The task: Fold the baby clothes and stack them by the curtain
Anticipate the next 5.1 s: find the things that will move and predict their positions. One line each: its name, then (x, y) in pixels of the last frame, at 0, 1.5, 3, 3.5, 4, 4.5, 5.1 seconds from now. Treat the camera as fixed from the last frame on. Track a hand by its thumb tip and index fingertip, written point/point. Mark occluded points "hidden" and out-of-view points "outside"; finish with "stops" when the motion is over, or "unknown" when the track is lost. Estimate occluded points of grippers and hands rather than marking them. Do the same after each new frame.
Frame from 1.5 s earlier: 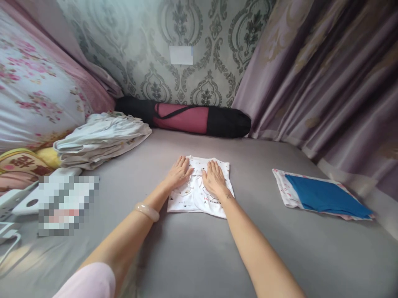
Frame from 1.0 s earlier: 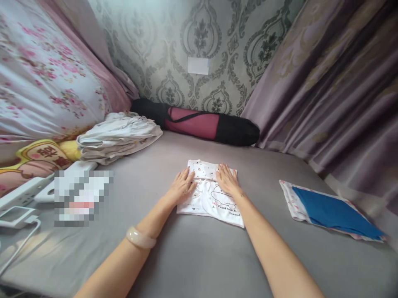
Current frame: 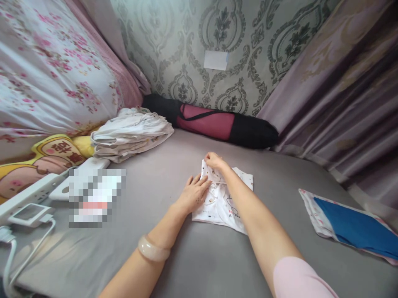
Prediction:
left hand: (207, 190)/(211, 183) (203, 186)/(207, 180) (194, 177)/(199, 172) (210, 195)/(210, 182) (225, 213)/(224, 196) (226, 185)/(225, 175) (204, 200)/(201, 187)
right hand: (206, 160)/(204, 161) (212, 167)/(211, 159) (213, 204)/(209, 188) (238, 203)/(242, 191) (230, 216)/(223, 202) (229, 188)/(227, 176) (266, 214)/(261, 208)

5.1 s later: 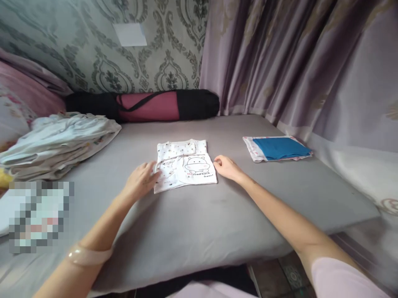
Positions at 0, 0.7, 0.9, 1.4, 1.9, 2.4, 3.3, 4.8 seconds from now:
white patterned baby shirt: (184, 165) (184, 164) (184, 164) (183, 163) (183, 177) (184, 163) stops
left hand: (160, 173)/(158, 165) (159, 191)/(165, 184) (155, 188)/(163, 182) (155, 185)/(166, 181) (147, 204)/(161, 198) (156, 157)/(159, 157) (157, 152)/(155, 153) (180, 162)/(174, 154)
right hand: (215, 163)/(213, 160) (217, 180)/(208, 176) (215, 178)/(208, 175) (214, 178)/(204, 179) (222, 192)/(211, 196) (207, 151)/(204, 150) (206, 146)/(206, 150) (184, 163)/(180, 154)

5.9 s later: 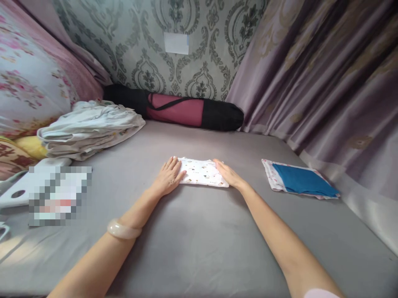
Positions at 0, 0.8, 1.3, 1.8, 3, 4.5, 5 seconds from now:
left hand: (185, 172)/(181, 162) (179, 171)/(179, 163) (176, 169)/(178, 162) (173, 168)/(177, 161) (162, 163)/(167, 155) (194, 167)/(190, 158) (185, 166)/(178, 158)
right hand: (215, 164)/(211, 160) (207, 168)/(206, 160) (198, 171)/(195, 163) (184, 171)/(183, 162) (165, 167)/(171, 157) (204, 171)/(206, 160) (211, 170)/(216, 162)

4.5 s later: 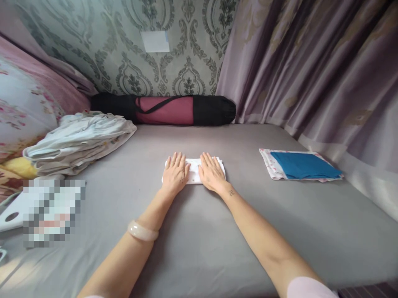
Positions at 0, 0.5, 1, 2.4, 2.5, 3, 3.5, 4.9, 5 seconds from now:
left hand: (189, 166)/(185, 157) (180, 166)/(173, 159) (170, 161)/(167, 161) (167, 167)/(172, 168) (167, 170)/(172, 171) (171, 161)/(179, 161) (191, 166)/(192, 156) (188, 166)/(188, 159) (187, 162)/(186, 154)
right hand: (199, 168)/(201, 157) (207, 167)/(212, 158) (218, 160)/(218, 160) (229, 170)/(217, 171) (229, 171)/(217, 172) (221, 161)/(212, 160) (195, 168)/(193, 154) (204, 163)/(206, 156) (205, 157)/(208, 149)

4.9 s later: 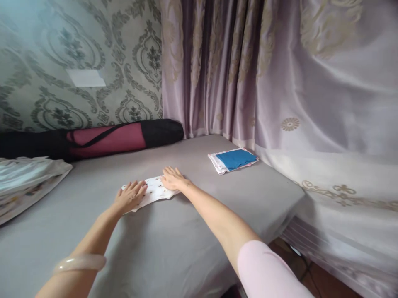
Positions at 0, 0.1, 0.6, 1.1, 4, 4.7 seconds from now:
white patterned baby shirt: (151, 191) (152, 192) (148, 192) (152, 190) (188, 169) (237, 156)
left hand: (146, 189)/(145, 183) (142, 185)/(141, 178) (131, 189)/(129, 185) (129, 189)/(128, 187) (179, 158)/(173, 161) (229, 156)/(228, 154)
right hand: (161, 180)/(162, 174) (160, 175)/(162, 166) (163, 182)/(166, 176) (135, 186)/(138, 175) (205, 167)/(205, 165) (252, 148)/(247, 144)

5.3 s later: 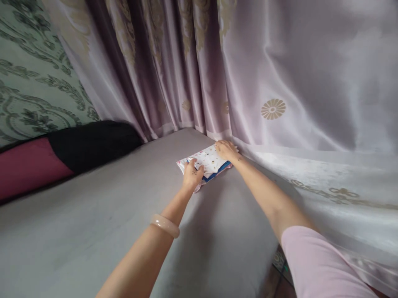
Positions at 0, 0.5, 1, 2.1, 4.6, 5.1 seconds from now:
white patterned baby shirt: (210, 161) (206, 161) (213, 162) (125, 204) stops
left hand: (202, 167)/(198, 160) (202, 170)/(195, 163) (126, 215)/(124, 202) outside unknown
right hand: (219, 146)/(217, 144) (212, 149)/(215, 146) (197, 159)/(198, 155) (171, 181)/(166, 171) (142, 237)/(140, 220) (144, 242)/(143, 221)

